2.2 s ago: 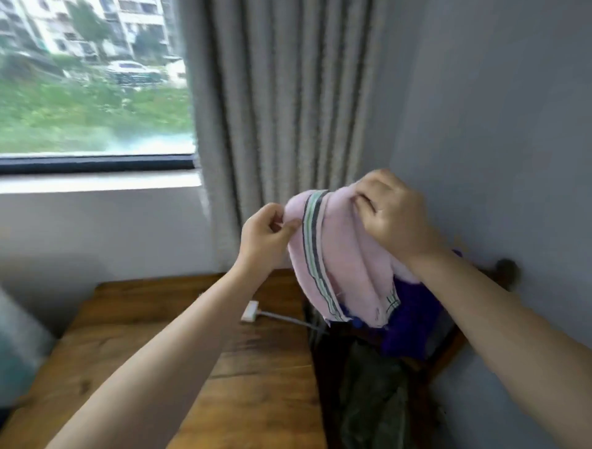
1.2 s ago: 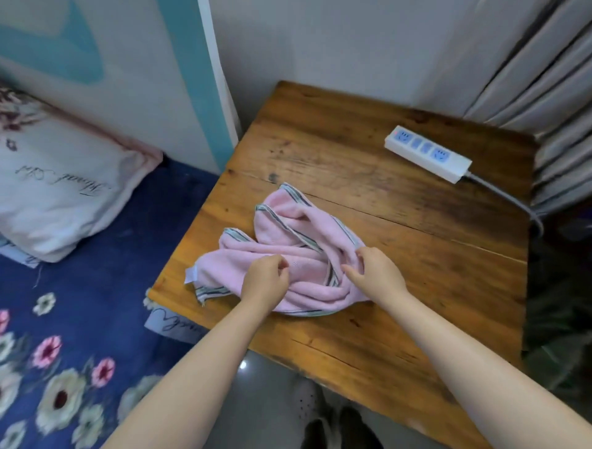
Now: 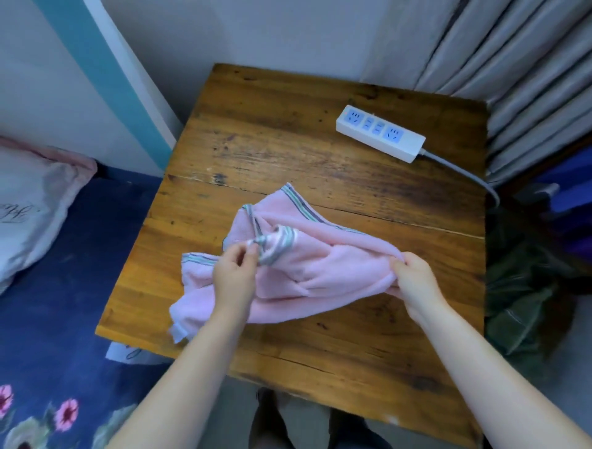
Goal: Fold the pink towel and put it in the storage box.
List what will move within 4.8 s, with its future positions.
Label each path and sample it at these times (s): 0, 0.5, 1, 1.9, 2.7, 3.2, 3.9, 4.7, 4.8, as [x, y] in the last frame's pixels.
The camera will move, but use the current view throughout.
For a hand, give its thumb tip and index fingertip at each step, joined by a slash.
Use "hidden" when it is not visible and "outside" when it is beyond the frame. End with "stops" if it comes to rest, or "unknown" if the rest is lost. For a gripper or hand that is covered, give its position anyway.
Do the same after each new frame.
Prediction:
pink towel with striped edges: [291, 270] [289, 267] [284, 267] [269, 275] [264, 171] [260, 56] [261, 271] [271, 295] [272, 286]
left hand: [256, 240]/[259, 258] [199, 256]/[185, 270] [230, 282]/[218, 299] [191, 161]/[194, 169] [68, 25]/[60, 47] outside [172, 303]/[173, 313] [210, 214]/[218, 206] [211, 204]/[219, 193]
right hand: [391, 259]/[379, 258] [373, 274]/[371, 286] [345, 332]/[349, 331] [444, 238]/[440, 236] outside/[579, 24] outside [362, 362]/[359, 386] [354, 238]/[348, 255] [345, 223]/[340, 219]

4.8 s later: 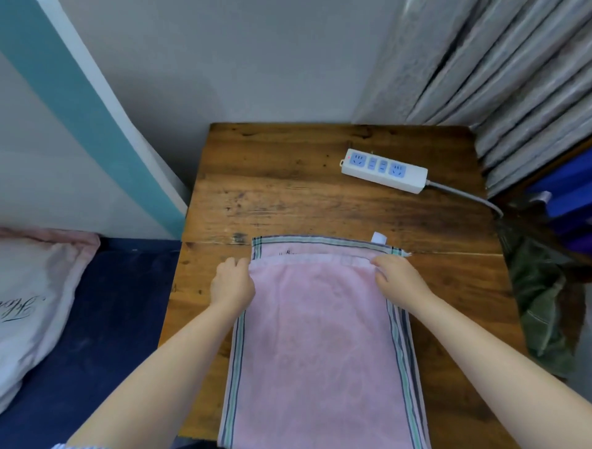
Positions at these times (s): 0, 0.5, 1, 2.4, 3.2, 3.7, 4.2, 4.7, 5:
pink towel with striped edges: [321, 344] [321, 337] [330, 323] [323, 319] [267, 235] [281, 303] [280, 307] [284, 304] [283, 297]
left hand: [242, 271]/[245, 257] [238, 265]/[242, 266] [256, 230]/[256, 239] [242, 222]/[244, 223] [172, 279]/[172, 281] [188, 381]/[196, 381] [207, 271]/[210, 267] [204, 220]/[209, 236] [206, 218]/[211, 226]
right hand: [379, 268]/[370, 263] [378, 274]/[390, 281] [408, 245]/[403, 250] [397, 230]/[388, 230] [381, 289]/[373, 294] [363, 386]/[359, 388] [347, 288]/[344, 289] [355, 220]/[357, 215] [360, 216]/[361, 215]

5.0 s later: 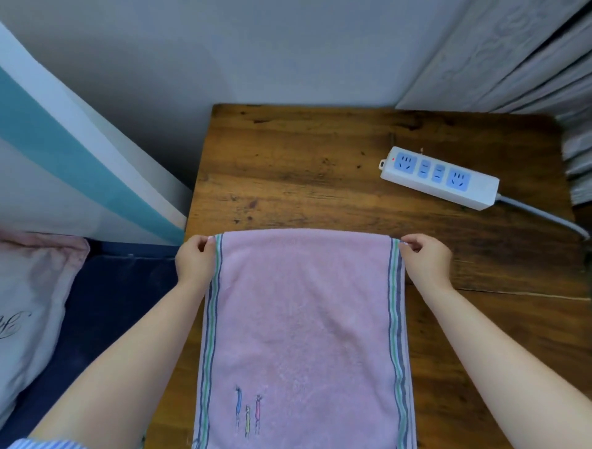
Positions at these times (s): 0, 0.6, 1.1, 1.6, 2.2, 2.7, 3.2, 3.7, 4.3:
pink towel with striped edges: [305, 338] [304, 338] [304, 338] [304, 338] [304, 338] [304, 335] [298, 363] [301, 418] [294, 384]
left hand: [210, 235]/[217, 244] [253, 237]/[250, 228] [236, 253]/[220, 226] [278, 344]/[256, 300] outside/[255, 437] outside outside [216, 433]/[219, 421] [204, 317]/[201, 335]
right hand: [406, 239]/[405, 234] [334, 257]/[338, 244] [373, 252]/[387, 223] [319, 345]/[328, 310] outside/[372, 431] outside outside [380, 396]/[385, 416] [368, 323]/[362, 314]

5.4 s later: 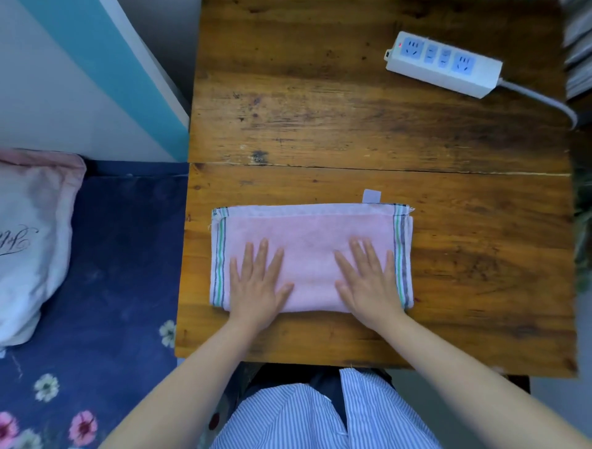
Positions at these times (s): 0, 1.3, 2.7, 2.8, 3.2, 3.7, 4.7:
pink towel with striped edges: [312, 257] [312, 257] [249, 254] [246, 255] [256, 252] [262, 253] [250, 282]
left hand: [287, 269]/[273, 251] [323, 259]/[301, 226] [160, 317]/[142, 302] [160, 312]/[154, 299] [212, 274]/[208, 266] [214, 292]/[206, 269] [231, 327]/[232, 332]
right hand: [340, 269]/[340, 249] [392, 262]/[404, 236] [215, 274]/[214, 253] [232, 283]/[226, 257] [305, 315]/[277, 274] [298, 312]/[274, 278] [326, 315]/[278, 293]

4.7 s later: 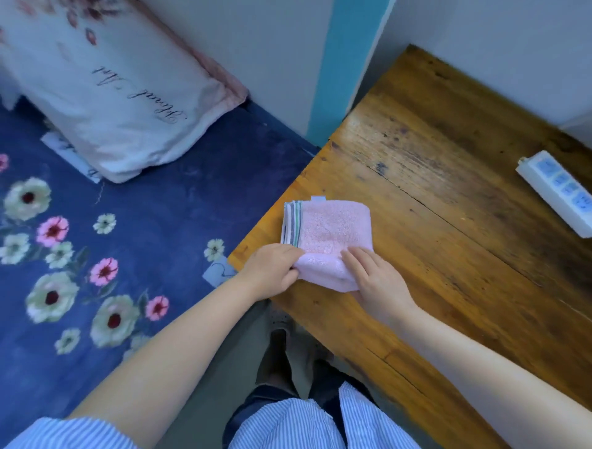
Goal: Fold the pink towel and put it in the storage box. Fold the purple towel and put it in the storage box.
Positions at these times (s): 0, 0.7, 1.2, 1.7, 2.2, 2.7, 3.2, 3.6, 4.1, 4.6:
pink towel with striped edges: [328, 243] [11, 365] outside outside outside outside outside outside stops
left hand: [297, 262]/[293, 266] [10, 395]/outside outside outside outside outside outside outside outside outside
right hand: [365, 308]/[345, 263] [32, 331]/[20, 309] outside outside outside outside outside outside outside outside

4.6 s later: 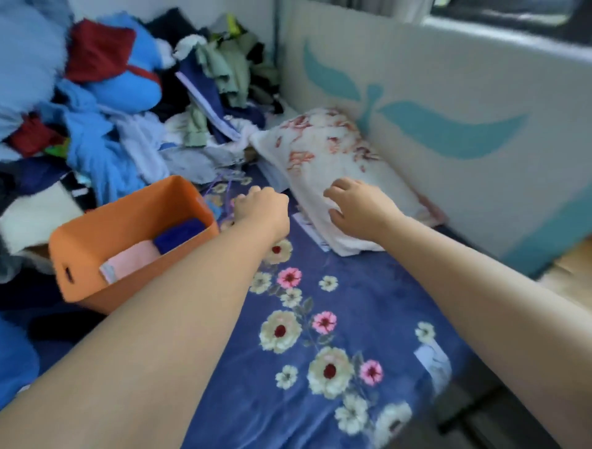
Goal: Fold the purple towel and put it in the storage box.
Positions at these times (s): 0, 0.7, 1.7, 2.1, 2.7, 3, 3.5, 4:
left hand: [276, 209]/[275, 204] outside unknown

